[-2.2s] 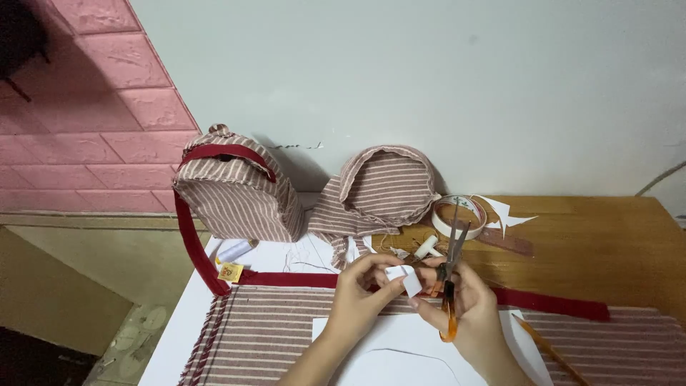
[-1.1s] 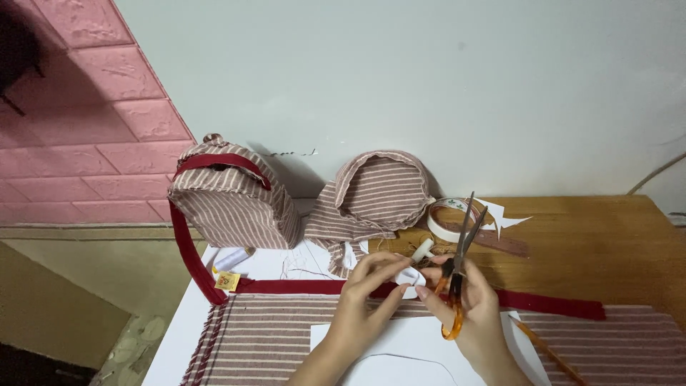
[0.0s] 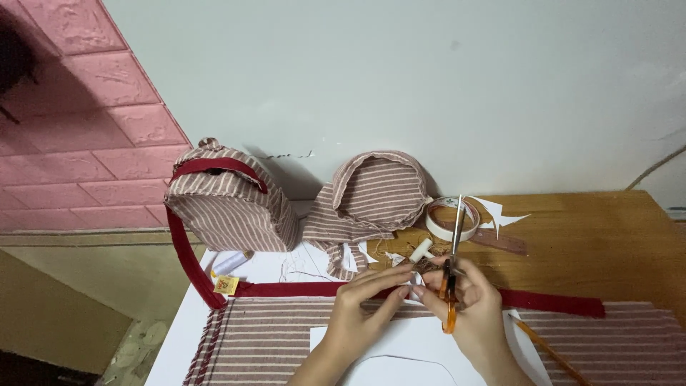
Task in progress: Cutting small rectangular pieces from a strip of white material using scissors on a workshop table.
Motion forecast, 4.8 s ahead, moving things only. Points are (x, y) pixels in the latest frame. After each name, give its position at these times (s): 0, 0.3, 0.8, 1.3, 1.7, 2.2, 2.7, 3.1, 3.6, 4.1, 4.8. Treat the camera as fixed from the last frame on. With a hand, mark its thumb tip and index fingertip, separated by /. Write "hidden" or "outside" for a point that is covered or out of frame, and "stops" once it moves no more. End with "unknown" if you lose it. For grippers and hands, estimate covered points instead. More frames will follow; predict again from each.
orange-handled scissors: (452, 265) (458, 265) (459, 267) (449, 272) (454, 270) (461, 265) (464, 263) (463, 266) (462, 265) (407, 302) (402, 305)
small curled white strip: (415, 282) (416, 282) (409, 283) (404, 287) (406, 289) (408, 286) (414, 285) (414, 289) (399, 271) (363, 247) (362, 244)
left hand: (408, 292)/(414, 278) (411, 295)/(416, 274) (407, 291)/(409, 269) (399, 286)/(399, 270) (405, 291)/(404, 274) (401, 292)/(408, 279) (403, 290)/(412, 276) (403, 288)/(412, 272) (391, 277)/(394, 260) (353, 251)/(358, 238) (354, 251)/(357, 243)
right hand: (416, 295)/(430, 264) (419, 291)/(435, 268) (419, 294)/(435, 270) (410, 300)/(427, 274) (413, 296)/(429, 273) (420, 297)/(436, 268) (420, 293)/(438, 266) (418, 294)/(437, 269) (420, 290)/(433, 263) (401, 320)/(386, 314) (399, 331)/(384, 315)

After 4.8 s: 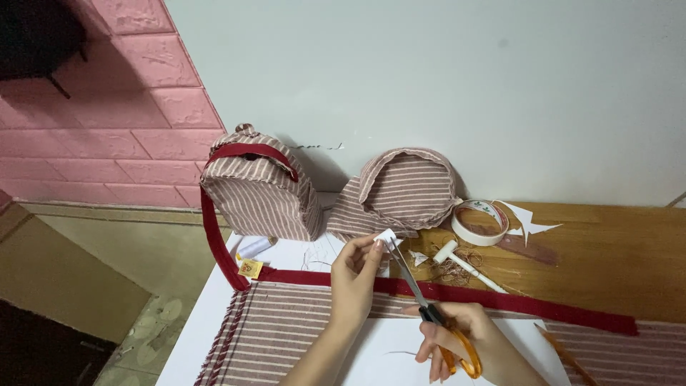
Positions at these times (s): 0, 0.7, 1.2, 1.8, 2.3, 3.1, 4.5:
orange-handled scissors: (423, 305) (423, 303) (421, 304) (422, 308) (471, 273) (493, 265) (495, 268)
small curled white strip: (387, 240) (389, 245) (383, 245) (371, 245) (407, 271) (435, 274) (433, 276)
left hand: (379, 246)/(382, 238) (375, 242)/(382, 252) (371, 242)/(379, 235) (356, 237)/(369, 237) (402, 268)/(403, 256) (426, 287)/(423, 265) (416, 270)/(424, 264)
right hand: (420, 330)/(403, 313) (420, 320)/(404, 308) (413, 331)/(400, 306) (418, 322)/(401, 323) (434, 304)/(445, 276) (444, 291)/(460, 270) (447, 291)/(463, 264)

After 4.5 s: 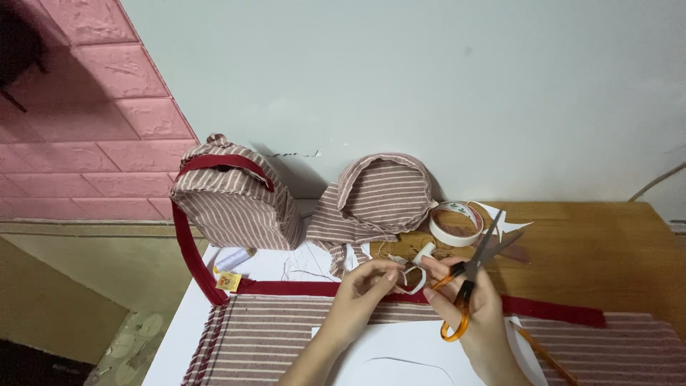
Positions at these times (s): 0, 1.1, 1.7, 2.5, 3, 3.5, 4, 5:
orange-handled scissors: (472, 269) (460, 275) (438, 280) (396, 325) (397, 327) (396, 328) (399, 331) (398, 336)
small curled white strip: (413, 280) (407, 293) (371, 257) (358, 249) (363, 250) (365, 251) (371, 254) (371, 255)
left hand: (396, 275)/(404, 268) (411, 296)/(412, 275) (360, 258)/(367, 239) (344, 246)/(355, 245) (352, 248)/(357, 247) (353, 250)/(361, 244) (361, 255)/(372, 240) (361, 256)/(370, 240)
right hand: (427, 294)/(441, 266) (423, 300)/(434, 273) (421, 311)/(403, 278) (409, 344)/(382, 356) (394, 356)/(390, 364) (391, 368)/(403, 372) (392, 376)/(406, 373) (397, 381)/(406, 377)

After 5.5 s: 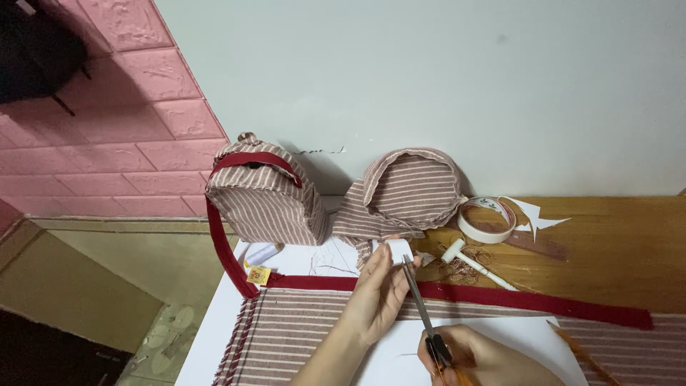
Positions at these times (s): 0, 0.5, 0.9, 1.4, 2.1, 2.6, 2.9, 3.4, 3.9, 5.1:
left hand: (388, 251)/(394, 249) (396, 258)/(410, 241) (401, 259)/(413, 240) (394, 257)/(401, 237) (391, 256)/(400, 238) (391, 256)/(401, 238) (390, 257)/(399, 238) (394, 259)/(399, 250) (398, 260)/(407, 239) (392, 254)/(400, 243)
right hand: (432, 376)/(434, 374) (427, 371)/(436, 369) (423, 371)/(435, 368) (424, 379)/(433, 372) (419, 379)/(434, 370) (422, 379)/(431, 371) (421, 381)/(429, 372) (429, 368)/(427, 368) (430, 373)/(432, 367) (432, 357)/(423, 368)

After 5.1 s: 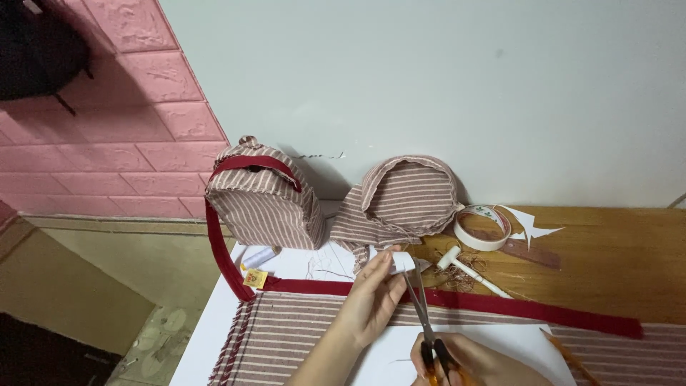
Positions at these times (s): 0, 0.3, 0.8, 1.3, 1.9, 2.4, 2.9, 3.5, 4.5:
orange-handled scissors: (429, 333) (433, 328) (421, 318) (432, 310) (435, 316) (432, 322) (428, 326) (427, 325) (432, 322)
small curled white strip: (401, 263) (390, 256) (364, 258) (361, 263) (364, 272) (355, 276) stops
left hand: (389, 260)/(398, 249) (376, 252)/(384, 255) (356, 236)/(348, 267) (356, 240)/(351, 262) (363, 247)/(366, 266) (357, 245)/(342, 278) (362, 248)/(348, 281) (364, 246)/(347, 280) (359, 246)/(342, 280)
right hand: (428, 363)/(418, 374) (440, 343)/(405, 355) (429, 355)/(418, 311) (443, 336)/(452, 350) (446, 337)/(459, 352) (444, 349)/(448, 358) (444, 355)/(431, 342) (436, 356)/(426, 325) (442, 354)/(433, 337)

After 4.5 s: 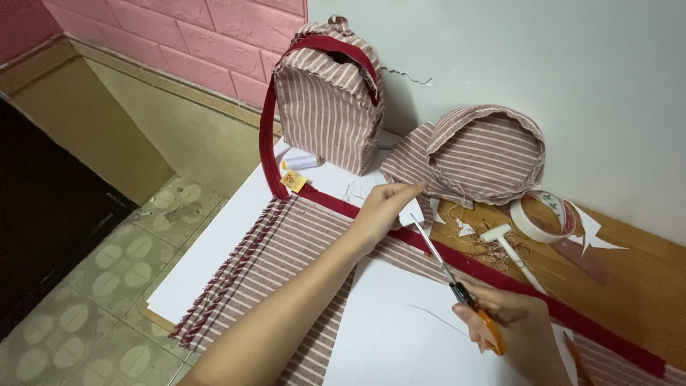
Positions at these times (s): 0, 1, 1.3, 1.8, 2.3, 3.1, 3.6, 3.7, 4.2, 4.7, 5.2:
orange-handled scissors: (452, 281) (450, 283) (451, 282) (451, 284) (448, 283) (482, 259) (514, 256) (518, 255) (527, 255) (544, 261) (547, 261)
small curled white strip: (411, 213) (409, 212) (409, 212) (410, 213) (410, 212) (418, 200) (469, 244) (476, 252) (478, 259) (489, 252) (492, 254)
left hand: (426, 183)/(394, 209) (423, 181)/(396, 208) (423, 180)/(399, 208) (423, 181)/(395, 205) (422, 181)/(400, 207) (418, 179)/(430, 187) (465, 236)/(475, 228) (471, 243)/(481, 236) (475, 255)/(487, 245) (476, 249)/(487, 231) (478, 250)/(489, 241)
right hand: (452, 311)/(448, 294) (465, 311)/(446, 293) (481, 302)/(447, 301) (453, 307)/(459, 310) (454, 303)/(450, 294) (510, 303)/(466, 255) (478, 279)/(489, 262) (480, 277)/(493, 259) (479, 280)/(511, 257) (495, 274)/(515, 258) (498, 275)/(517, 256)

